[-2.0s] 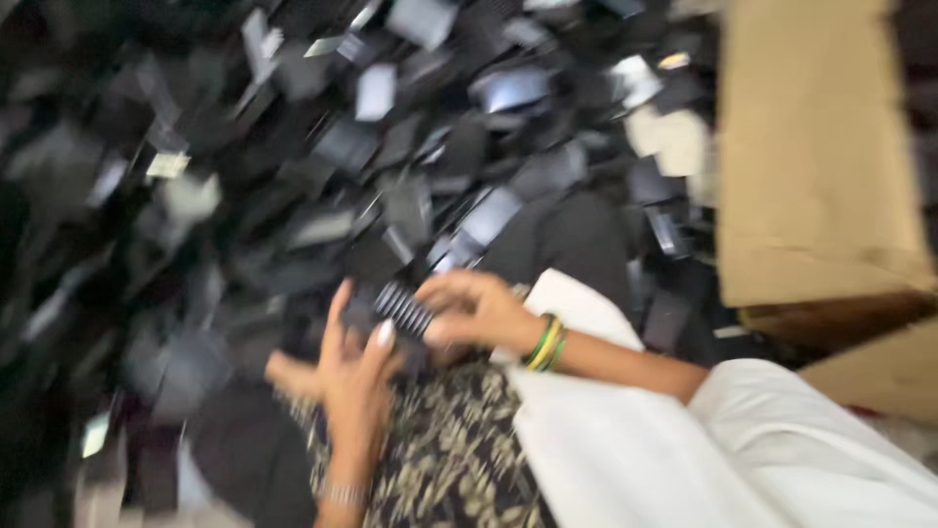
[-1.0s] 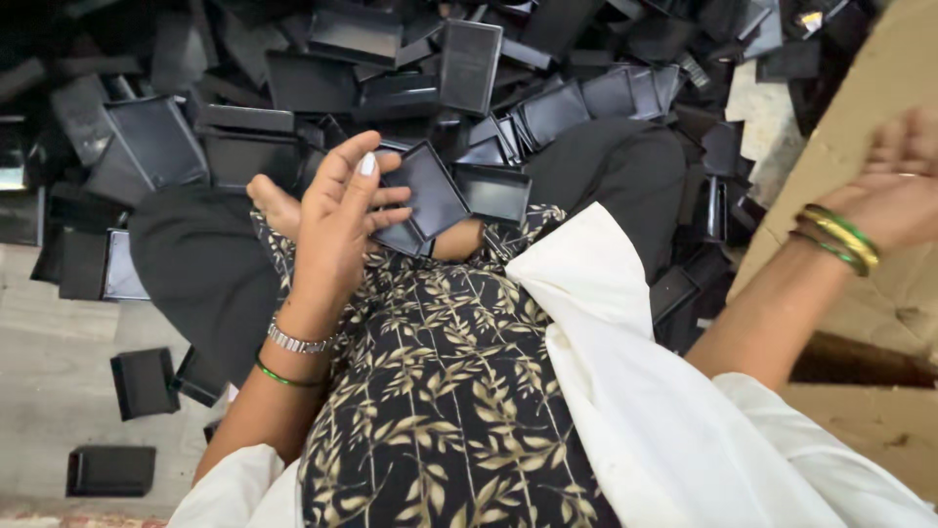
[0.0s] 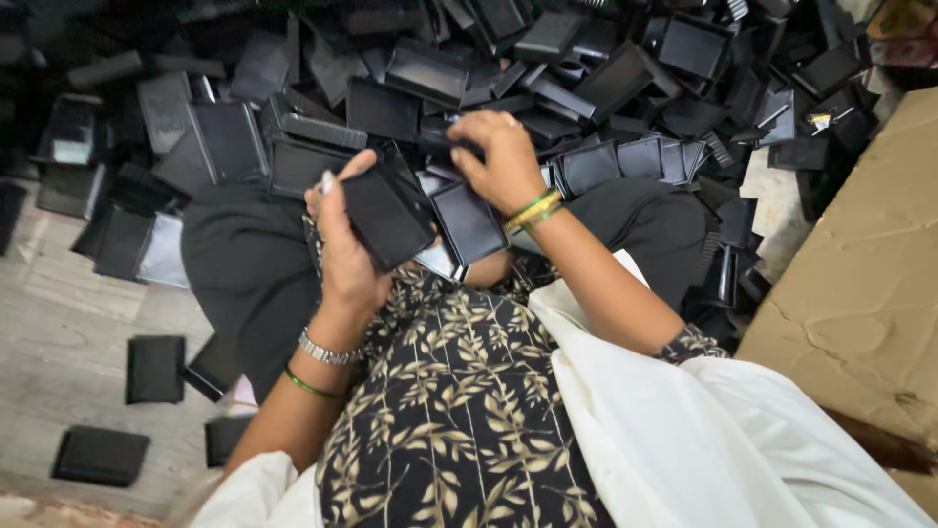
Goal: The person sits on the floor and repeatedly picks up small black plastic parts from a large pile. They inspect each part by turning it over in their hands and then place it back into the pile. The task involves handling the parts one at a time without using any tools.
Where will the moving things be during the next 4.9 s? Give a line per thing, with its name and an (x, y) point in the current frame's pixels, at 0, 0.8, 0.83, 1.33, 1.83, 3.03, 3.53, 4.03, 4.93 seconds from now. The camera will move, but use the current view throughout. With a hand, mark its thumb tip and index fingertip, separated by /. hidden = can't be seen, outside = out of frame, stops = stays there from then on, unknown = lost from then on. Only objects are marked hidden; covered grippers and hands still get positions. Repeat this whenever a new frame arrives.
black plastic tray: (387, 216) (444, 218) (448, 222) (502, 246) hidden hidden hidden hidden hidden
black plastic cover with ribbed edge: (447, 138) (473, 208) (470, 215) (513, 234) hidden hidden hidden hidden hidden
black plastic tray: hidden hidden hidden hidden hidden (383, 202) (447, 203) (484, 233) (496, 244)
black plastic cover with ribbed edge: hidden hidden hidden hidden hidden (566, 20) (476, 175) (505, 226) (545, 210)
left hand: (325, 179)/(372, 150) (463, 231)/(437, 158) (465, 234)/(439, 160) (471, 225)/(479, 200) (395, 188)/(407, 171) (324, 158)/(383, 142) (454, 198)/(434, 148) (465, 231)/(459, 178) (495, 242)/(478, 169)
right hand: (455, 157)/(455, 137) (497, 242)/(486, 198) (497, 246)/(483, 201) (524, 264)/(514, 243) unknown

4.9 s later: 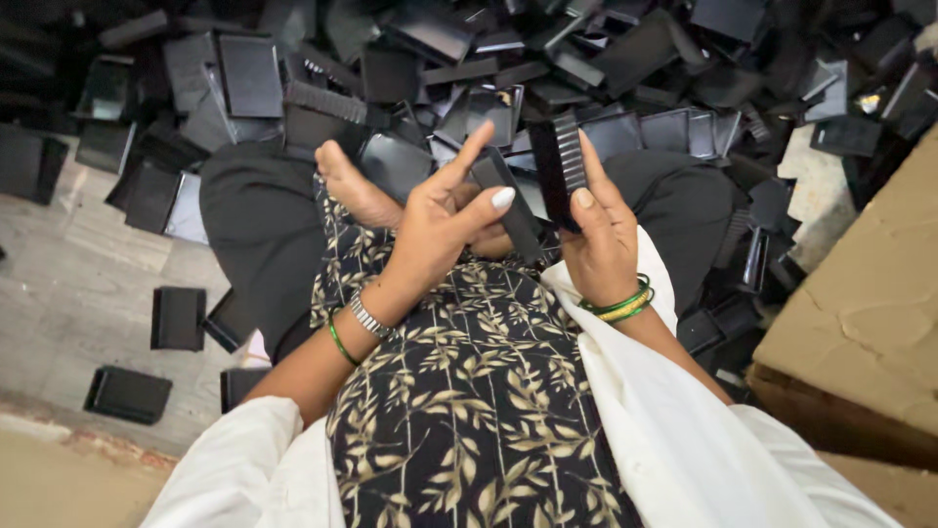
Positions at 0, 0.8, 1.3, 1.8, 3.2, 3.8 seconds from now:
black plastic tray: (507, 205) (511, 228) hidden hidden hidden hidden
black plastic cover with ribbed edge: (558, 170) (522, 220) hidden hidden hidden hidden
black plastic tray: hidden hidden hidden (430, 106) (470, 184) (535, 199)
black plastic cover with ribbed edge: hidden hidden hidden hidden (496, 156) (545, 193)
left hand: (505, 202)/(492, 128) (497, 207)/(505, 178) (424, 159)/(431, 140) (397, 152)/(424, 150) (472, 183)/(457, 124) (481, 194)/(488, 164)
right hand: (571, 199)/(562, 140) (545, 240)/(539, 203) outside (442, 93)/(448, 102) (514, 194)/(503, 145) (585, 207)/(584, 199)

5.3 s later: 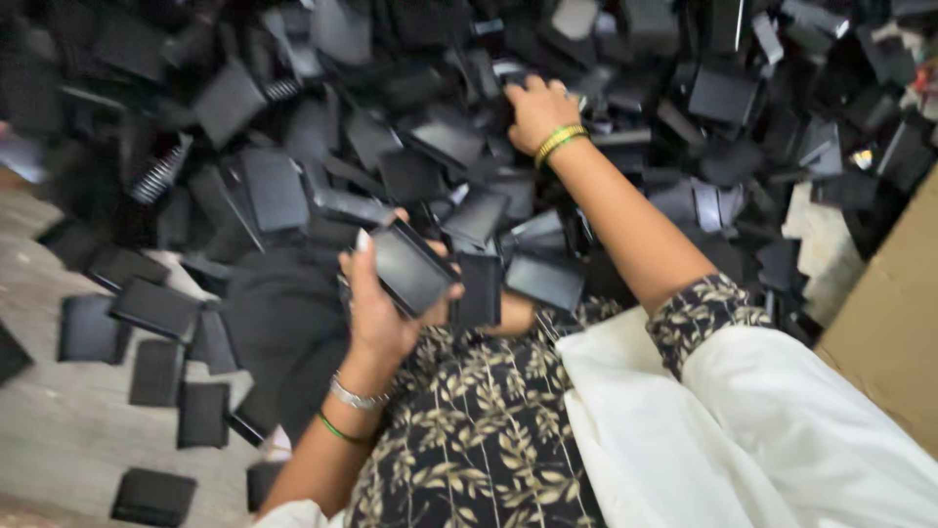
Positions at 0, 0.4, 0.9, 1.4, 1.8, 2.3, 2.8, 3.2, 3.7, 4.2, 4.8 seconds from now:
black plastic tray: (410, 267) (431, 260) (451, 259) (438, 239) (470, 248) (478, 271) (504, 287) hidden hidden hidden hidden
black plastic cover with ribbed edge: hidden hidden (561, 181) (548, 202) (534, 205) (501, 261) (515, 280) (827, 183) hidden hidden hidden
black plastic tray: hidden hidden hidden hidden hidden hidden hidden hidden (442, 127) (340, 251) (434, 238)
left hand: (358, 238)/(404, 212) (377, 225)/(411, 197) (437, 241)/(438, 209) (434, 224)/(414, 189) (489, 251)/(454, 192) (494, 281)/(463, 212) (487, 285)/(478, 229) (451, 248)/(455, 218) (409, 239)/(425, 221) (281, 247)/(304, 197) (444, 258)/(419, 189)
right hand: (519, 129)/(511, 90) (526, 111)/(506, 101) (575, 154)/(564, 147) (532, 255)/(537, 161) (532, 249)/(562, 166) (517, 294)/(506, 241) (519, 326)/(521, 260) (836, 222)/(829, 224) (453, 152)/(466, 141) (423, 105)/(418, 75) (501, 250)/(495, 187)

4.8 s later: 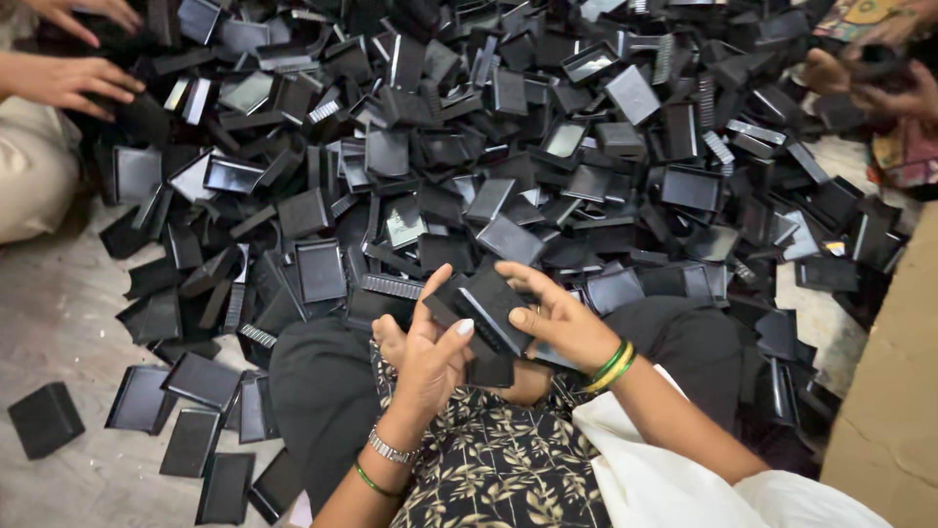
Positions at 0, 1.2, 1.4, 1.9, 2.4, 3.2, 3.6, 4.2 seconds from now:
black plastic tray: hidden (508, 286) (508, 286) (429, 331) (372, 342) (492, 351) (509, 364) (509, 365)
black plastic cover with ribbed edge: hidden hidden hidden hidden (416, 286) (522, 331) (527, 356) (539, 341)
left hand: (467, 328)/(445, 271) (449, 314)/(453, 295) (461, 316)/(470, 300) (422, 315)/(434, 300) (329, 332)/(347, 297) (502, 354)/(481, 295) (521, 371)/(495, 305) (518, 370)/(493, 308)
right hand: (516, 320)/(510, 268) outside (633, 242)/(639, 229) (452, 367)/(449, 332) (454, 298)/(428, 279) (525, 367)/(513, 308) (511, 403)/(523, 325) (551, 380)/(543, 330)

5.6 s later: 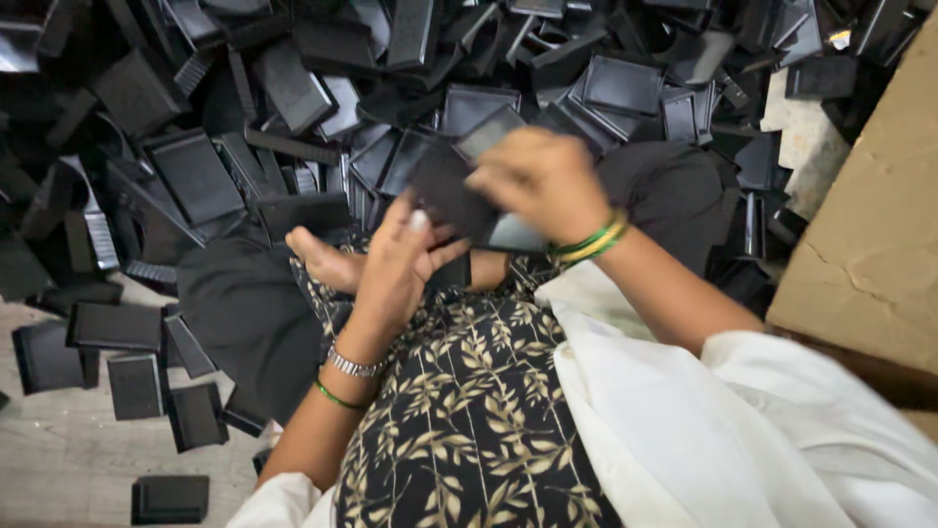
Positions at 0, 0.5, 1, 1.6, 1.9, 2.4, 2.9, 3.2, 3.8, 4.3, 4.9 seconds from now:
black plastic tray: (454, 191) (369, 214) (426, 187) (471, 206) (653, 102) hidden hidden hidden hidden hidden hidden
black plastic cover with ribbed edge: hidden hidden (530, 77) (484, 192) (659, 92) hidden hidden hidden hidden hidden hidden
black plastic tray: hidden hidden hidden hidden hidden (516, 102) (353, 219) (374, 222) (440, 229) (465, 211) (548, 191)
black plastic cover with ribbed edge: hidden hidden hidden hidden hidden hidden outside (450, 52) (456, 189) (484, 200) (557, 182)
left hand: (411, 211)/(426, 179) (301, 194)/(355, 157) (413, 188)/(388, 134) (445, 213)/(435, 169) (437, 215)/(435, 187) (408, 204)/(423, 186) (289, 192)/(327, 149) (343, 201)/(354, 159) (440, 218)/(409, 147) (473, 216)/(428, 146) (456, 214)/(461, 185)
right hand: (488, 181)/(490, 166) outside (518, 127)/(541, 15) (489, 224)/(485, 175) (719, 138)/(700, 147) (523, 110)/(538, 92) outside (485, 91)/(493, 78) (497, 221)/(482, 184) (522, 241)/(486, 182) (619, 191)/(606, 198)

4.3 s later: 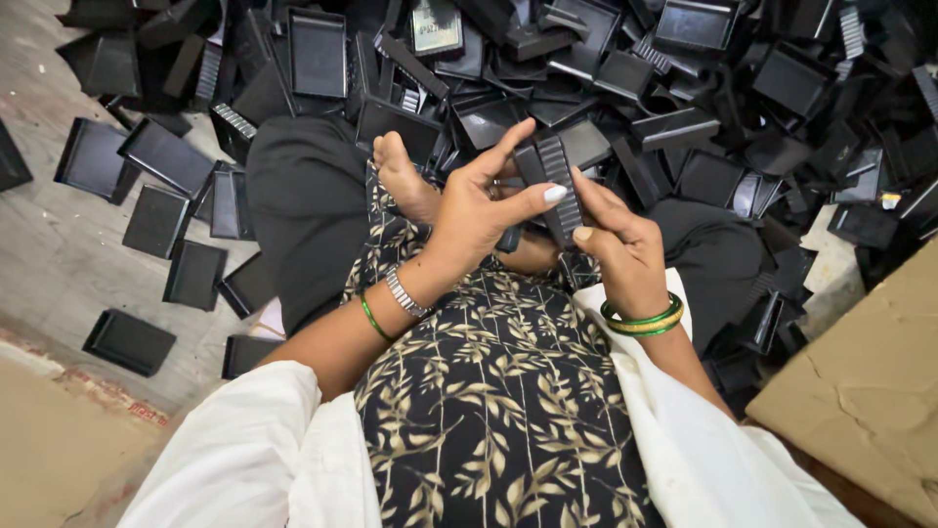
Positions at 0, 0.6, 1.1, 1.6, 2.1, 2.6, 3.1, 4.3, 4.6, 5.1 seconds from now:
black plastic tray: (539, 191) (604, 218) hidden hidden hidden hidden hidden hidden hidden hidden
black plastic cover with ribbed edge: (561, 188) (615, 214) hidden hidden hidden hidden hidden hidden hidden hidden
black plastic tray: hidden hidden hidden (512, 81) (547, 163) (503, 183) (502, 195) hidden hidden hidden
black plastic cover with ribbed edge: hidden hidden hidden hidden hidden (602, 116) (545, 183) hidden hidden hidden
black plastic tray: hidden hidden hidden hidden hidden hidden (573, 95) (564, 115) (539, 83) (469, 169)
left hand: (547, 196)/(531, 122) (525, 194)/(535, 174) (465, 145)/(481, 134) (441, 149)/(456, 139) (473, 152)/(513, 135) (487, 172)/(474, 116) (513, 203)/(504, 133) (474, 161)/(486, 147) (456, 163)/(464, 139) (418, 123)/(468, 104)
right hand: (579, 239)/(569, 173) (668, 243)/(651, 246) (661, 108)/(659, 95) (546, 86)/(530, 64) (557, 171)/(552, 148) (596, 159)/(603, 126) (548, 208)/(540, 158) (622, 155)/(622, 114) (558, 103)/(559, 67) unknown

